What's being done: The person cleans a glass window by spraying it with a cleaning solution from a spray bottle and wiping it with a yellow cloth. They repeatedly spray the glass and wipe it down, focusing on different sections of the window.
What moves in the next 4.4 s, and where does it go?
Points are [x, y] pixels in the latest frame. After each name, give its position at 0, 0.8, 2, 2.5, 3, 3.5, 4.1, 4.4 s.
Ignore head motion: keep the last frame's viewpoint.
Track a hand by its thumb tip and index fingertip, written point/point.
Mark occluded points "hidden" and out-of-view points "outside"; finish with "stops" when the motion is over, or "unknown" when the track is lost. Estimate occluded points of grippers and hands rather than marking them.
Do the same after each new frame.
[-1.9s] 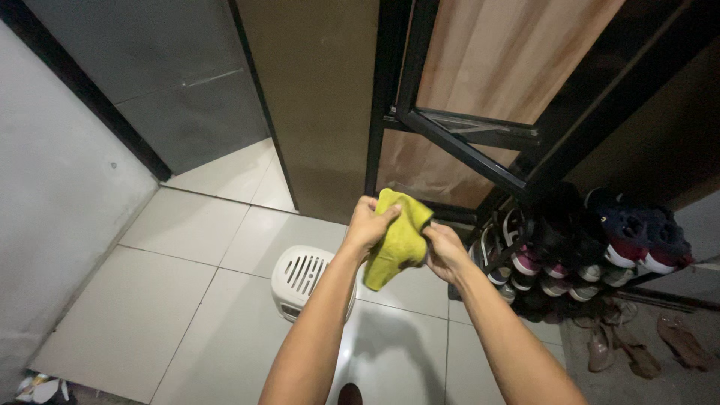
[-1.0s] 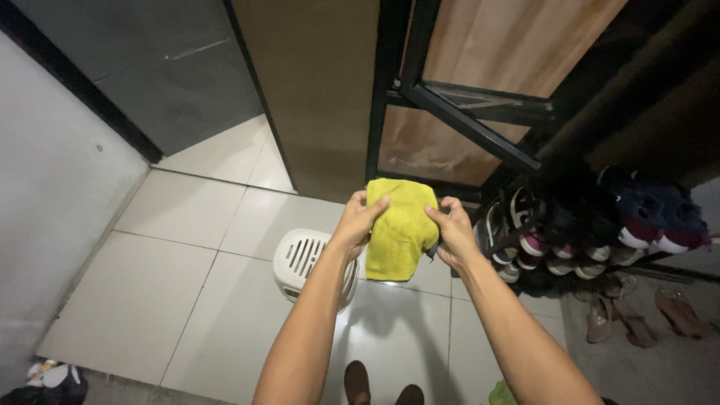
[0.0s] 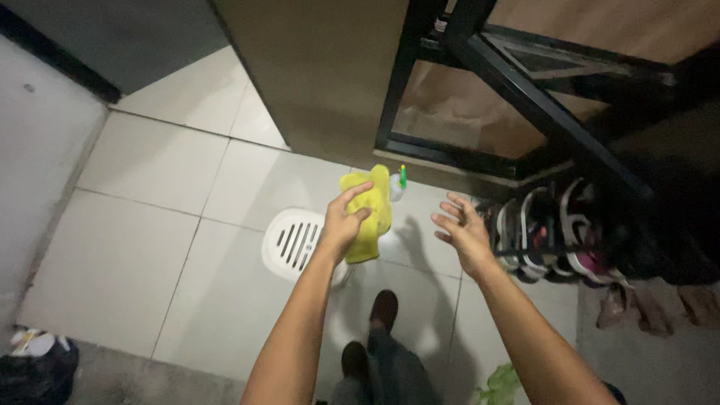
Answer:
yellow cloth: [369, 210] [351, 199] [364, 155] [340, 73] outside hidden hidden hidden
spray bottle with green trigger head: [397, 185] [397, 185] [406, 170] [367, 126] [369, 2] hidden hidden hidden
left hand: [369, 211]/[372, 184] [352, 197]/[356, 180] [361, 170]/[374, 154] [350, 119]/[367, 69] outside unknown
right hand: [435, 219]/[449, 195] [402, 219]/[422, 204] [423, 173]/[433, 179] [404, 90]/[418, 76] unknown

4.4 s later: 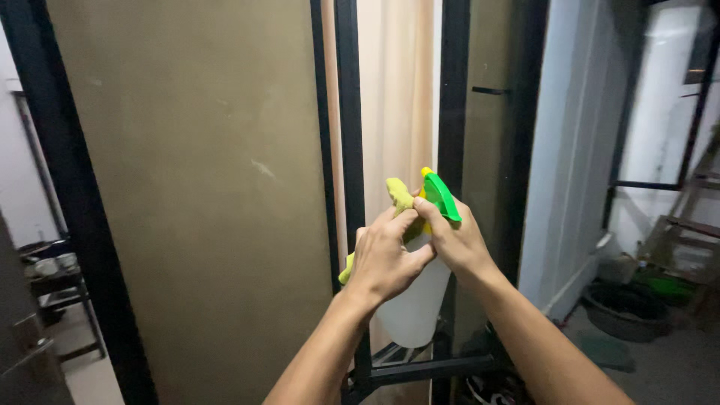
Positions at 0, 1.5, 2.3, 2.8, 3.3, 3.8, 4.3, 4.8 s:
yellow cloth: [398, 200] [430, 56] outside outside outside outside outside outside
spray bottle with green trigger head: [420, 276] [567, 76] outside outside outside outside outside outside
left hand: [435, 243]/[424, 215] [419, 15]/outside outside outside outside outside outside outside
right hand: [421, 202]/[413, 199] outside outside outside outside outside outside outside

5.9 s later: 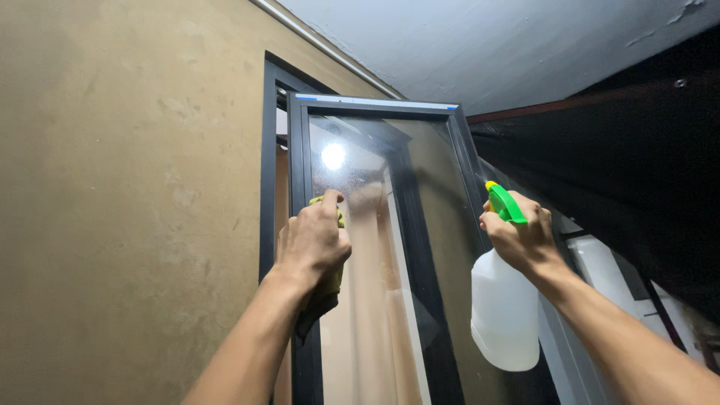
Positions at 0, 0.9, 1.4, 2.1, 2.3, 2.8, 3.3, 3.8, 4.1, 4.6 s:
yellow cloth: [328, 276] [335, 281] [347, 300] [357, 311] [359, 314] [363, 356] outside outside outside outside
spray bottle with green trigger head: [504, 287] [474, 298] [493, 329] [504, 348] [493, 351] [508, 395] outside outside outside outside
left hand: [334, 230]/[339, 197] [341, 236]/[347, 204] [354, 257]/[357, 226] [361, 263]/[367, 234] [364, 268]/[372, 235] [365, 305]/[370, 271] outside/[430, 368] outside outside outside
right hand: [496, 216]/[490, 211] [466, 224]/[455, 218] [478, 246]/[465, 242] [480, 273]/[467, 270] [470, 276]/[459, 275] [496, 305]/[481, 301] outside/[549, 403] outside outside outside

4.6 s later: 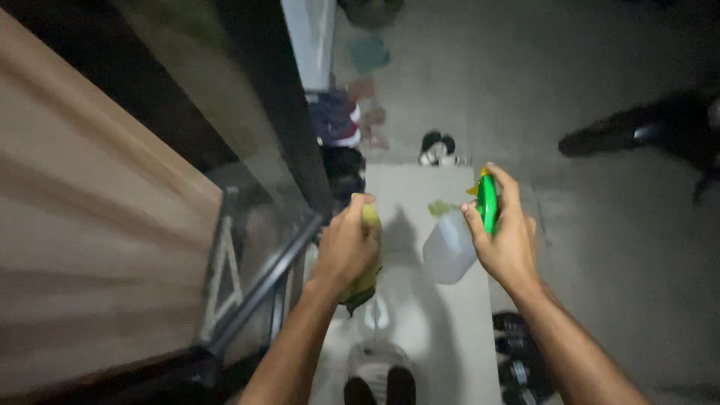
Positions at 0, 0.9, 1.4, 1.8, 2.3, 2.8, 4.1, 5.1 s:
yellow cloth: [363, 270] [386, 271] [386, 278] [389, 282] [400, 267] [429, 202] outside outside
spray bottle with green trigger head: [458, 236] [421, 281] [416, 291] [416, 298] [418, 284] [418, 284] hidden hidden
black-framed glass window sash: [169, 158] [169, 158] [169, 158] [169, 158] [169, 158] [169, 158] outside outside
left hand: [372, 225]/[370, 199] [384, 282]/[394, 268] [385, 294]/[394, 281] [385, 296]/[395, 284] [394, 282]/[404, 269] [423, 209]/[437, 194] outside unknown
right hand: [465, 206]/[492, 167] [431, 294]/[430, 285] [425, 306]/[425, 297] [429, 319]/[430, 314] [419, 295]/[428, 274] [425, 217]/[425, 196] outside outside

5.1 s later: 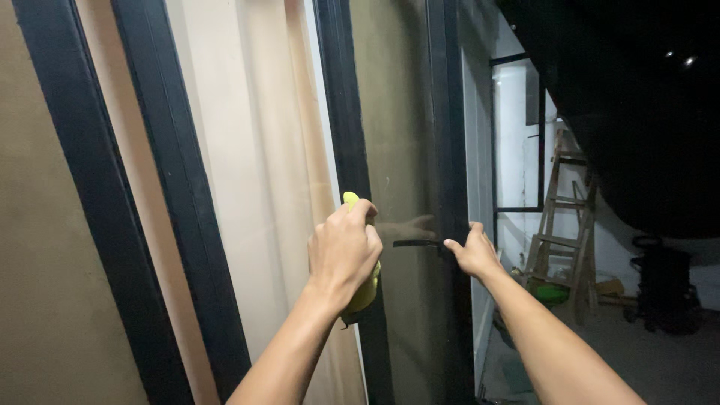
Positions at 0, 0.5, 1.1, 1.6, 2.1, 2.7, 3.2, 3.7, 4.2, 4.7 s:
yellow cloth: [362, 276] [363, 278] [362, 277] [360, 280] [360, 277] [403, 208] [430, 172] [453, 86] [446, 114] [464, 76]
black-framed glass window sash: [321, 202] [330, 206] [341, 205] [340, 207] [333, 207] [354, 97] stops
left hand: [364, 225]/[372, 211] [363, 225]/[370, 210] [360, 227]/[367, 213] [356, 225]/[364, 213] [353, 221]/[361, 205] [381, 179]/[401, 144] [368, 148]/[365, 106] [337, 93]/[338, 51] [344, 87]/[347, 53] [351, 75]/[358, 42]
right hand: [447, 241]/[473, 225] [456, 246]/[485, 227] [465, 243]/[496, 228] [467, 241]/[498, 227] [466, 251]/[497, 234] [472, 189]/[433, 213] [455, 124]/[429, 126] [426, 78]/[446, 42] [409, 111]/[421, 68] [432, 58]/[452, 29]

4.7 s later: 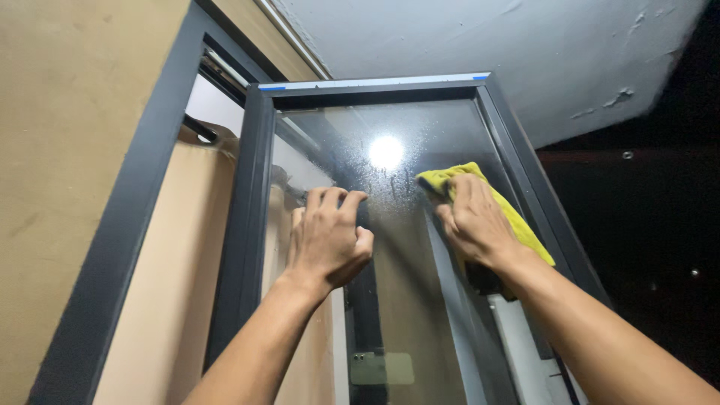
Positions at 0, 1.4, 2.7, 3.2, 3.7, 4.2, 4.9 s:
yellow cloth: [484, 219] [440, 174] [460, 122] [428, 128] [425, 116] [357, 132] [353, 145]
black-framed glass window sash: [394, 253] [394, 253] [394, 253] [401, 199] [394, 194] [374, 188] [364, 196]
left hand: [358, 231]/[360, 197] [340, 205]/[346, 174] [310, 172]/[311, 135] [292, 184]/[296, 131] [298, 188]/[300, 105] [294, 187]/[281, 89] [281, 177]/[276, 116]
right hand: [442, 208]/[453, 180] [427, 198]/[411, 161] [430, 113]/[454, 89] [412, 134]/[411, 100] [397, 112]/[418, 83] [329, 150]/[316, 117] [337, 166]/[322, 136]

